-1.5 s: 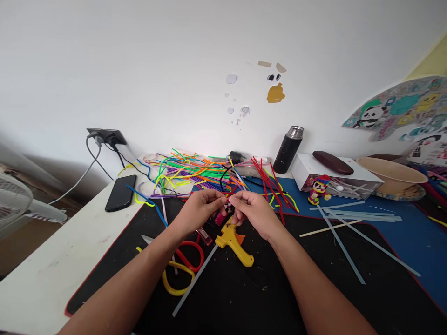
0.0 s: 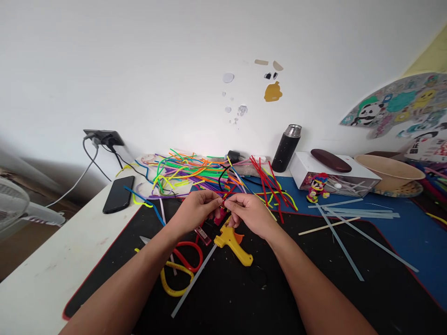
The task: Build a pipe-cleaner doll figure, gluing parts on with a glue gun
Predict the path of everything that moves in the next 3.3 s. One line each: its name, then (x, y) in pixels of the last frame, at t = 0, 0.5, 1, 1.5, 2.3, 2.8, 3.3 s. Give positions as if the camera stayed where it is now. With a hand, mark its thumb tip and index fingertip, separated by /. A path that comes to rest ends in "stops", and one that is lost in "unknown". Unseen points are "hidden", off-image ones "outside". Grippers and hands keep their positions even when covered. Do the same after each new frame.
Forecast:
left hand: (226, 200)/(221, 210) (227, 201)/(219, 211) (228, 200)/(225, 206) (226, 195)/(221, 205) (231, 201)/(228, 201) (230, 195)/(222, 206) (228, 197)/(223, 206)
right hand: (222, 202)/(225, 210) (222, 203)/(226, 212) (227, 198)/(228, 208) (230, 193)/(230, 204) (228, 196)/(228, 200) stops

